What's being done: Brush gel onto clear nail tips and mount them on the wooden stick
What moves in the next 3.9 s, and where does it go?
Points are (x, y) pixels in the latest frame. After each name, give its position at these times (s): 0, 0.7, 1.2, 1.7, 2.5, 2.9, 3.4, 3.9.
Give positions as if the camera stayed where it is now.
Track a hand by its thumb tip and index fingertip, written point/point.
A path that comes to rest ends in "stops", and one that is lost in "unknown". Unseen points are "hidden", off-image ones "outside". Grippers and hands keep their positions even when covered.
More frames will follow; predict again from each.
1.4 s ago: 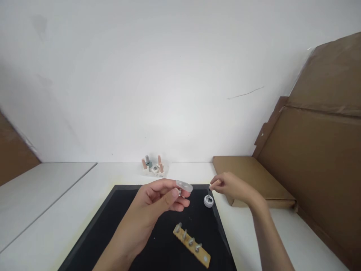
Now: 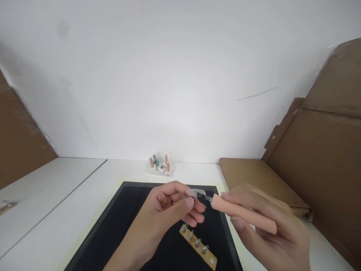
clear nail tip on metal holder: (197, 193) (198, 191) (198, 193) (200, 195) (199, 201) (200, 202) (195, 208) (197, 215)
pink-handled gel brush: (239, 212) (241, 219) (242, 220) (245, 233) (249, 228) (249, 229) (276, 219) (234, 192)
left hand: (201, 198)/(198, 201) (202, 197)/(199, 200) (200, 196)/(199, 201) (203, 198)/(203, 203) (203, 201)/(203, 208) (205, 203)/(204, 208) (203, 207)/(204, 216) (207, 215)/(203, 215)
right hand: (230, 208)/(223, 203) (235, 213)/(225, 221) (239, 213)/(230, 220) (233, 223)/(223, 229) (241, 218)/(231, 223) (236, 225)/(229, 227) (257, 212)/(250, 215) (224, 193)/(231, 202)

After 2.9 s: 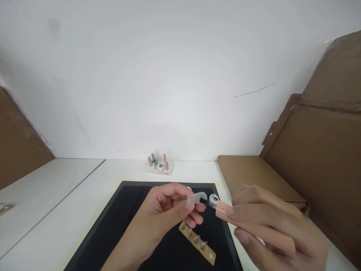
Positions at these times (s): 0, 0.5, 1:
clear nail tip on metal holder: (197, 198) (191, 205) (194, 211)
pink-handled gel brush: (246, 224) (273, 212) (232, 188)
left hand: (201, 198)/(201, 204) (200, 203)/(201, 211) (204, 211)/(200, 211)
right hand: (234, 219)/(225, 222) (255, 206)/(247, 209) (222, 190)/(229, 197)

